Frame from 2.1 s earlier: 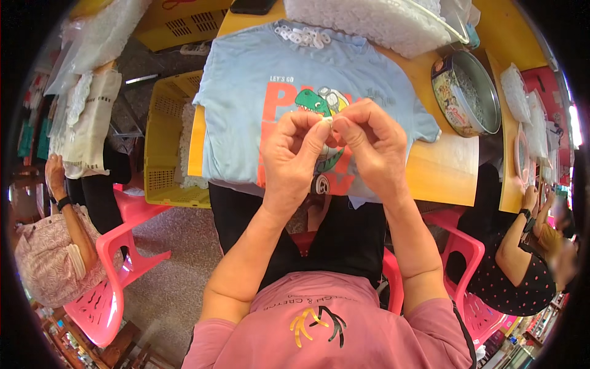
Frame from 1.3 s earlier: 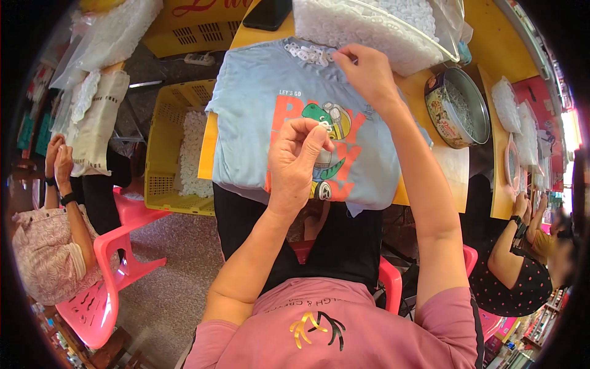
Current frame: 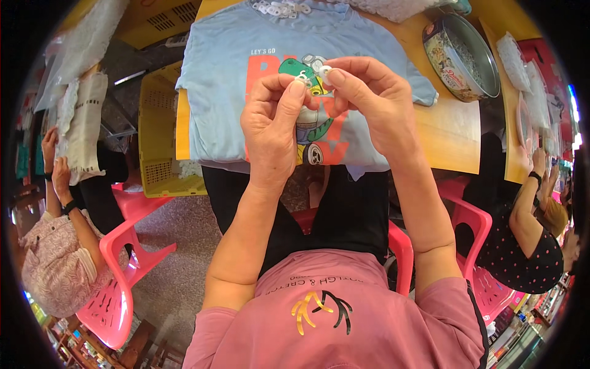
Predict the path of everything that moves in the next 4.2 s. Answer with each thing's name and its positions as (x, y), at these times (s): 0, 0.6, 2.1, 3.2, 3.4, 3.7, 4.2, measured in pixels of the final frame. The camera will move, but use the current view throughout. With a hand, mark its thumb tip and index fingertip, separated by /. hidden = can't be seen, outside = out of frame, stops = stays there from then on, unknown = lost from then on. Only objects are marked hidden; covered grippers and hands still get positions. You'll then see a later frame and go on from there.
small white plastic insert: (302, 80) (304, 78) (300, 88) (295, 106) (294, 98) (136, 101) hidden
white plastic cord lock shell: (325, 73) (322, 70) (305, 82) (295, 104) (295, 94) (136, 101) hidden
left hand: (296, 84)/(297, 81) (301, 84)/(300, 82) (301, 99)/(292, 89) (311, 117)/(305, 84) (308, 112)/(302, 69) (243, 87)/(255, 63) unknown
right hand: (337, 72)/(328, 71) (333, 73)/(324, 64) (317, 80)/(306, 74) (315, 104)/(302, 97) (309, 89)/(297, 80) (172, 99)/(170, 87) (298, 15)/(306, 12)

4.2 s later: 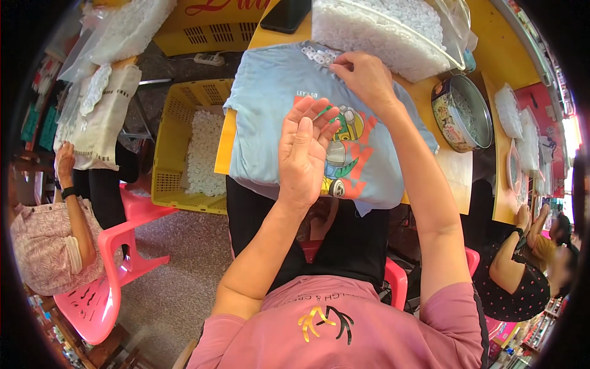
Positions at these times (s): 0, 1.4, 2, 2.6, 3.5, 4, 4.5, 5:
small white plastic insert: hidden hidden hidden (346, 110) (359, 136) (361, 148) (362, 151) (363, 152)
right hand: (336, 66)/(341, 63) (354, 67)/(350, 61) (343, 81)/(341, 75) (357, 111)/(352, 117) (367, 143)/(365, 138) (369, 157)/(369, 152) (374, 155)/(374, 151) (393, 133)/(393, 125)

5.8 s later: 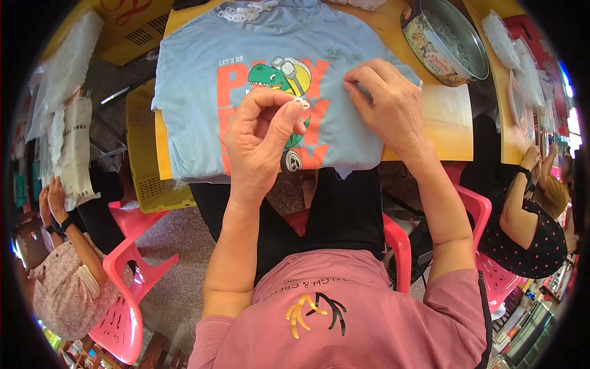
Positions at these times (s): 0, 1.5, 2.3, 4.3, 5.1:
small white plastic insert: (302, 103) (303, 102) (325, 96) (305, 82) (307, 83)
tiny metal spring: hidden (355, 58) (335, 46) (311, 74) hidden
left hand: (296, 109)/(293, 102) (297, 107)/(294, 101) (320, 103)/(313, 93) (302, 86)/(303, 89) (304, 88)/(301, 89)
right hand: (353, 83)/(356, 78) (361, 56)/(358, 62) (344, 43)/(343, 69) (320, 62)/(314, 77) (318, 65)/(313, 84)

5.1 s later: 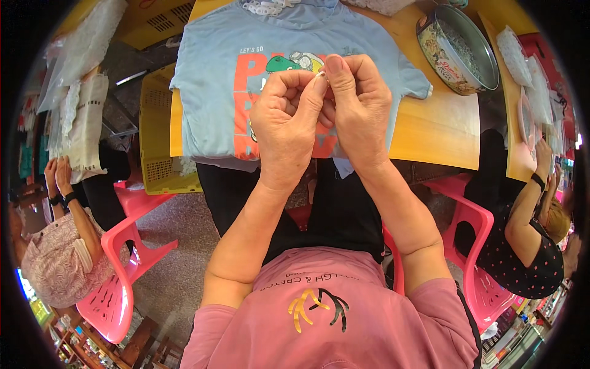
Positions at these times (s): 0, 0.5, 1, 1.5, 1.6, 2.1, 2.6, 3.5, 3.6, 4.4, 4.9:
small white plastic insert: (322, 75) (306, 71) (312, 76) (319, 79) (320, 79) (314, 80) (308, 85) (325, 99) (325, 103) (283, 92) (277, 92)
tiny metal spring: hidden hidden (321, 76) (325, 80) (327, 80) (318, 81) (321, 89) (331, 102) hidden hidden hidden
left hand: (318, 79)/(315, 81) (305, 74)/(306, 78) (311, 83)/(310, 83) (317, 89)/(312, 88) (319, 89)/(314, 88) (314, 87)/(308, 87) (308, 92)/(304, 95) (325, 108)/(318, 108) (324, 111)/(318, 111) (276, 98)/(278, 96) (277, 97)/(277, 96)
right hand: (333, 58)/(327, 77) (341, 55)/(326, 52) (335, 76)/(335, 72) (335, 82)/(334, 80) (336, 80)/(334, 80) (328, 80)/(328, 80) (337, 87)/(338, 79) (337, 105)/(343, 100) (338, 107)/(343, 105) (275, 8)/(277, 2) (268, 19)/(270, 17)

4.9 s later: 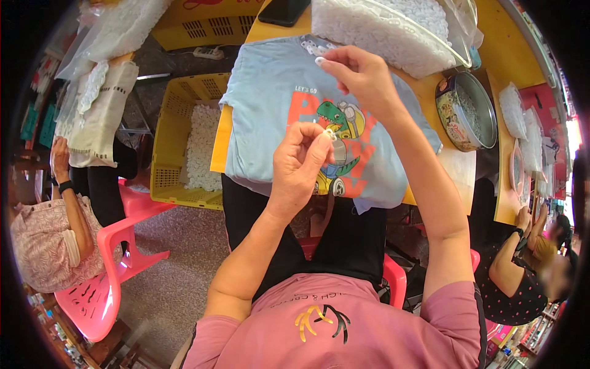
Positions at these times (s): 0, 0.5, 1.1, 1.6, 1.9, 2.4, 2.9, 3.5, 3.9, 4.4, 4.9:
small white plastic insert: (330, 135) (331, 128) (333, 128) (333, 128) (333, 126) (326, 123) (330, 127) (327, 152) (331, 158) (205, 102) hidden
white plastic cord lock shell: (320, 61) (352, 116) (345, 119) (343, 120) (340, 120) (333, 119) (334, 122) (328, 148) (332, 156) (205, 102) hidden
left hand: (330, 139)/(329, 138) (328, 131)/(327, 133) (332, 134)/(329, 134) (333, 134)/(329, 134) (334, 133)/(330, 133) (327, 129)/(327, 131) (331, 135)/(328, 133) (341, 156)/(336, 116) (345, 169)/(348, 134) (305, 122)/(310, 101) (336, 138)/(344, 127)
right hand: (327, 64)/(327, 61) (363, 122)/(353, 111) (354, 126)/(349, 113) (351, 129)/(348, 114) (347, 131)/(347, 115) (340, 130)/(339, 115) (343, 129)/(338, 114) (344, 147)/(330, 137) (346, 155)/(341, 149) (254, 72)/(248, 73) (328, 48)/(327, 41)

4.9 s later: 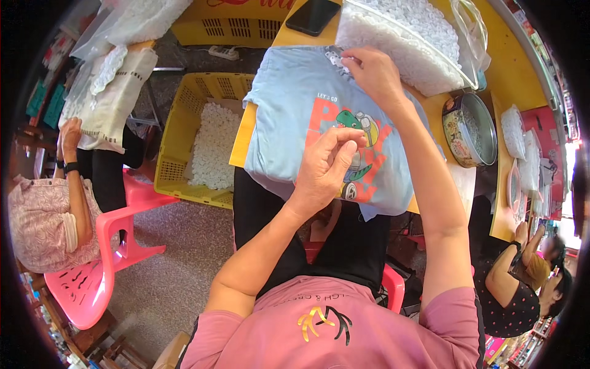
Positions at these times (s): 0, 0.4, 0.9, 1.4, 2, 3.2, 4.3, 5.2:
small white plastic insert: hidden hidden (356, 120) (358, 137) (360, 146) (368, 167) (371, 166) (367, 156)
left hand: (352, 145)/(360, 136) (353, 145)/(361, 137) (352, 139)/(349, 128) (355, 144)/(350, 139) (360, 151)/(356, 143) (363, 171)/(365, 165) (367, 170)/(369, 164) (365, 159)/(363, 155)
right hand: (347, 61)/(347, 54) (350, 64)/(352, 60) (366, 113)/(356, 115) (368, 137)/(361, 136) (370, 148)/(361, 150) (397, 144)/(395, 137) (394, 134)/(399, 130) (410, 137)/(402, 123)

